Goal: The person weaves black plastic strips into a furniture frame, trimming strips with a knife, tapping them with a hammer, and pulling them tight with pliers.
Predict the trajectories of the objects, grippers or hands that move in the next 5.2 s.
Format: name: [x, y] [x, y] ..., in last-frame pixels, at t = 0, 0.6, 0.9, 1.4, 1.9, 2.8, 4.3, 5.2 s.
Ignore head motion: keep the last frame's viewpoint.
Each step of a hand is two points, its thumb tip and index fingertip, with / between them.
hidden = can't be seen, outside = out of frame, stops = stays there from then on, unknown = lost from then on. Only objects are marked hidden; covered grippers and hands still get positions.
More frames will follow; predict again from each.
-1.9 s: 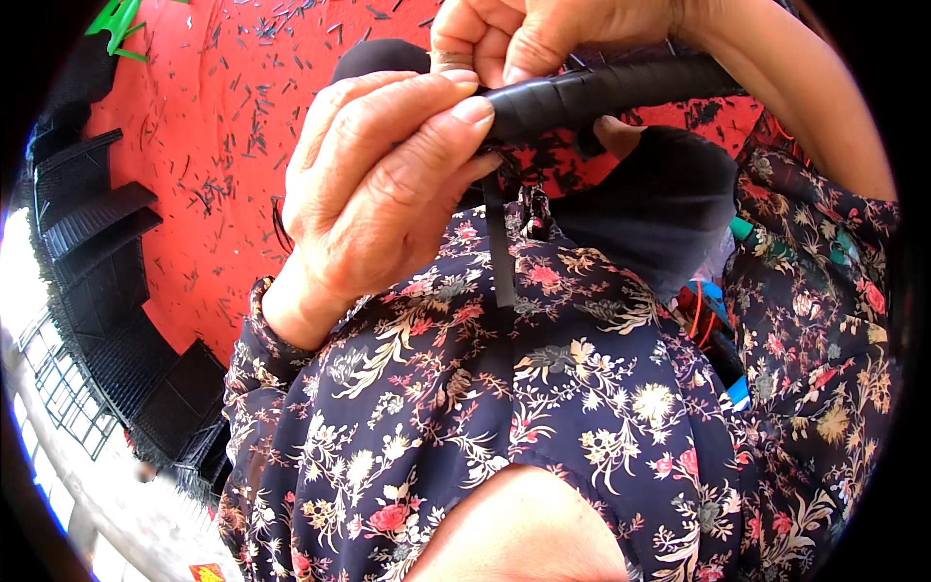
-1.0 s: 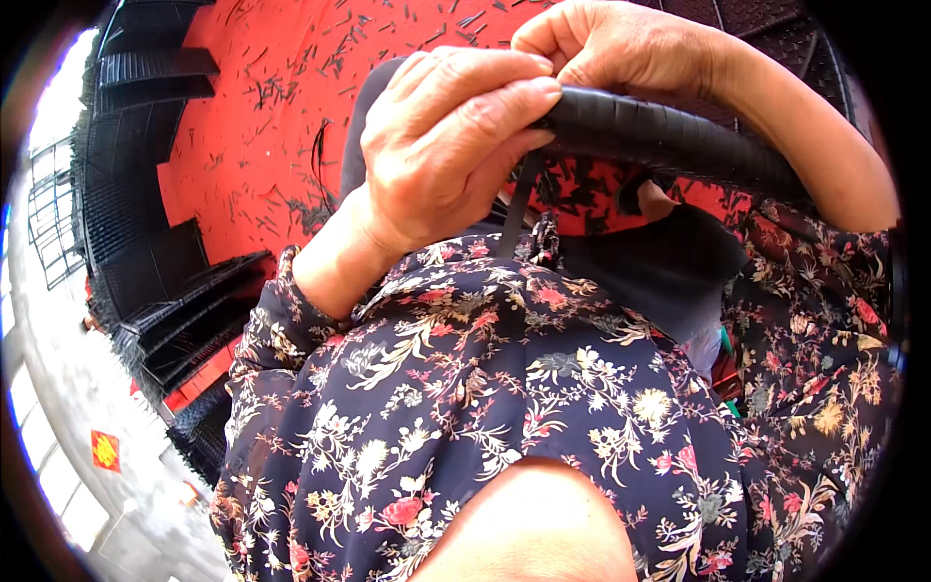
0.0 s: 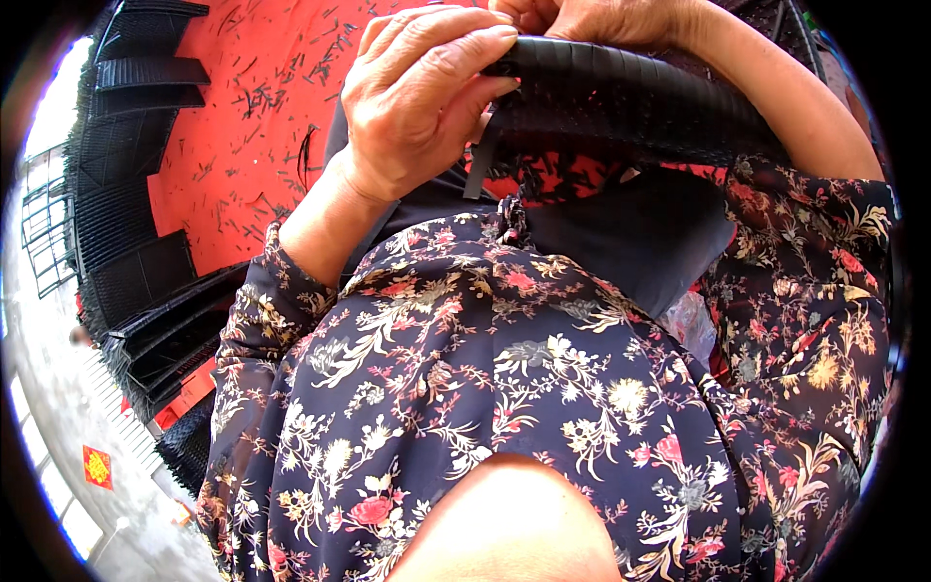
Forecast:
black woven furniture panel: [618, 102] [621, 101] [629, 118] [629, 76] [580, 27] outside outside outside
left hand: [507, 79]/[508, 30] [504, 85]/[514, 37] [511, 95]/[528, 52] [520, 17]/outside outside outside outside outside
right hand: [534, 70]/[515, 62] [557, 61]/[544, 84] [550, 82]/[529, 102] [595, 48]/[550, 34] outside outside [785, 382]/[782, 384] [749, 381]/[748, 398]

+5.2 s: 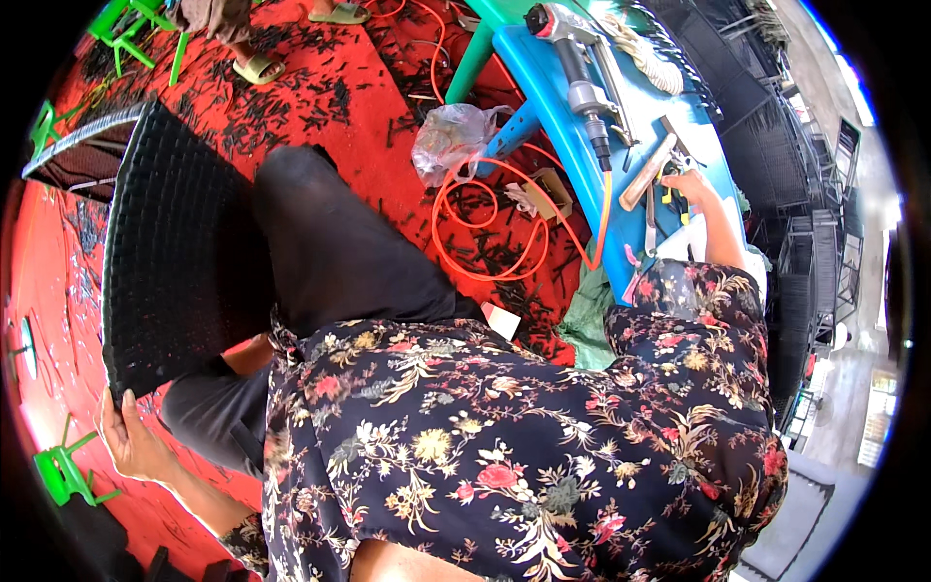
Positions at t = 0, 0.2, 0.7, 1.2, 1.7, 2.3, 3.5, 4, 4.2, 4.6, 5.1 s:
black woven furniture panel: [175, 255] [171, 277] [141, 324] [142, 307] [135, 310] [138, 314] [156, 310] [155, 310] [151, 300] [144, 313] [144, 301]
yellow and black long-nose pliers: [675, 189] [681, 174] [696, 122] [197, 307] [193, 372] [171, 348] [84, 312] [92, 321] [63, 312] [75, 318] [356, 302]
left hand: [120, 399]/[108, 393] [132, 389]/[118, 385] [141, 368]/[117, 364] [133, 358]/[114, 348] [122, 356]/[110, 345] [120, 360]/[109, 349] [126, 340]/[114, 330] [129, 343]/[118, 335] [127, 340]/[117, 331] [124, 344]/[114, 336] [128, 336]/[116, 326]
right hand: [661, 174]/[679, 179] [665, 185]/[674, 190] [695, 114]/[697, 113] [276, 271]/[258, 209] [255, 348]/[247, 300] [257, 302]/[191, 280] [73, 267]/[55, 293] [82, 271]/[64, 273] [78, 269]/[57, 278] [85, 249]/[55, 271] [419, 280]/[396, 285]

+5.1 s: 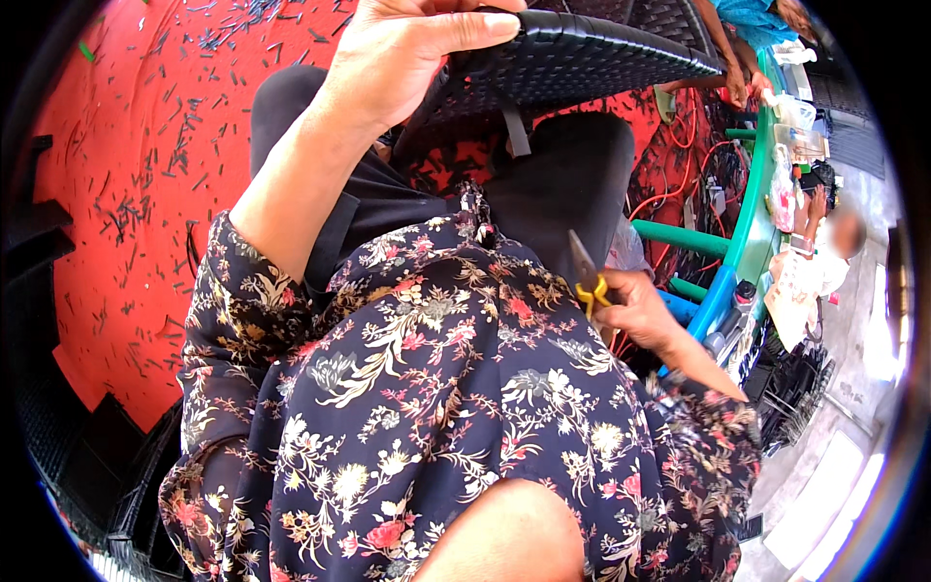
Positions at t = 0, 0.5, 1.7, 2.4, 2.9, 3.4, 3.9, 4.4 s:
black woven furniture panel: [567, 65] [564, 59] [555, 58] [543, 62] [560, 58] [564, 56] [555, 53] [562, 58]
yellow and black long-nose pliers: [589, 287] [586, 305] [634, 168] [635, 146] [565, 325] [475, 487] [631, 131] [571, 281]
right hand: [598, 315]/[577, 295] [598, 357]/[574, 332] [699, 286]/[596, 188] [703, 292]/[579, 165] [681, 401]/[480, 348] [618, 523]/[446, 472] [714, 240]/[623, 89] [589, 308]/[569, 264]

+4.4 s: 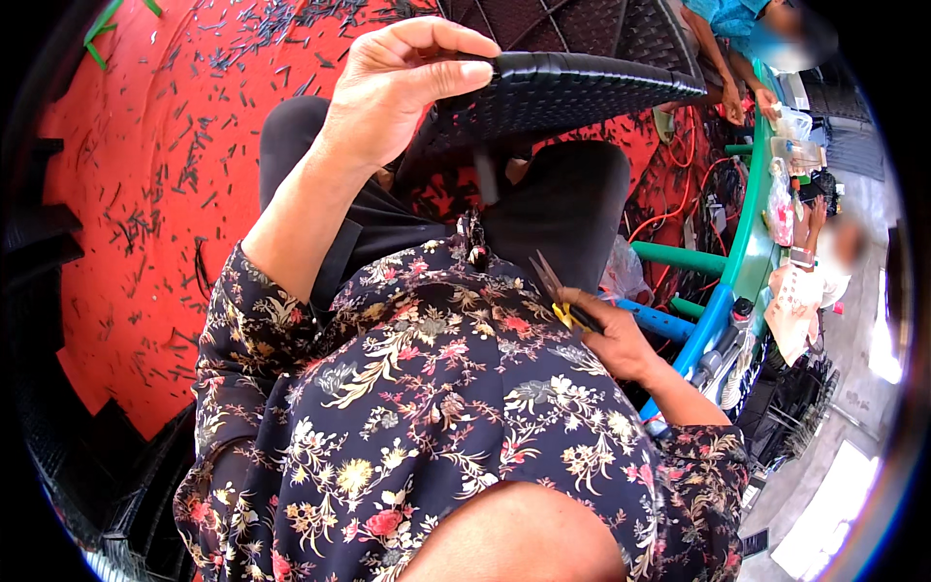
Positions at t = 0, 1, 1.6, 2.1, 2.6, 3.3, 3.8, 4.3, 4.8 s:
black woven furniture panel: [545, 97] [552, 104] [543, 99] [535, 99] [516, 95] [509, 109] [504, 110] [504, 108] [526, 94]
yellow and black long-nose pliers: [563, 308] [572, 296] [573, 332] [630, 195] [645, 84] [604, 28] [582, 25] [581, 45] [664, 42]
left hand: [481, 69]/[492, 47] [464, 62]/[476, 39] [470, 62]/[476, 40] [464, 65]/[471, 42] [473, 68]/[483, 45] [484, 65]/[497, 42] [486, 62]/[499, 43] [492, 60]/[506, 38] [517, 36]/[529, 22]
right hand: [579, 334]/[562, 292] [587, 312]/[555, 302] [558, 355]/[543, 308] [664, 214]/[628, 126] [734, 76]/outside unknown

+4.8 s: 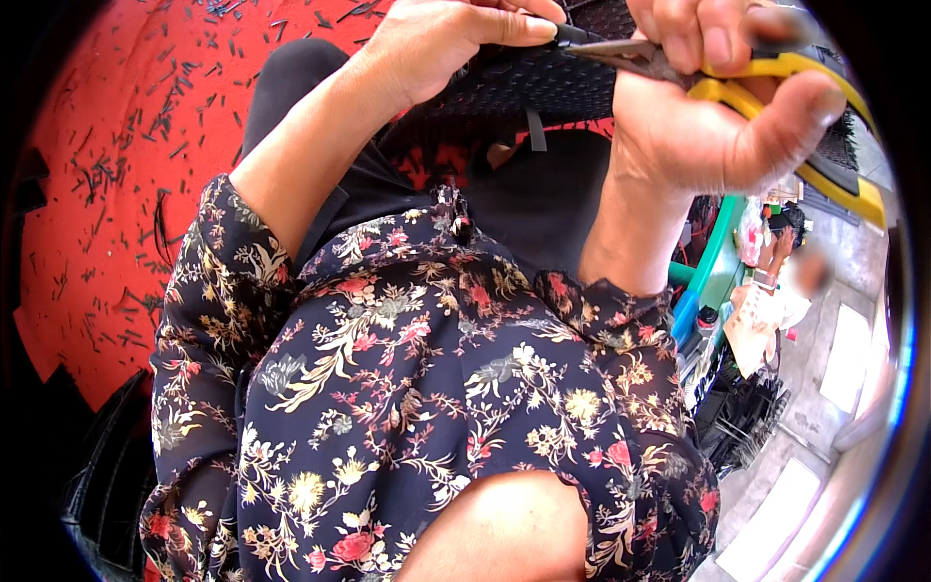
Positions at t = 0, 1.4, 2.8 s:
black woven furniture panel: [538, 84] [502, 115] [567, 105]
yellow and black long-nose pliers: [691, 70] [556, 68] [740, 158]
left hand: [542, 30]/[555, 20] [506, 26]/[523, 21] [495, 45]/[510, 35]
right hand: [853, 143]/[787, 35] [552, 60]/[546, 26] [722, 122]/[742, 100]

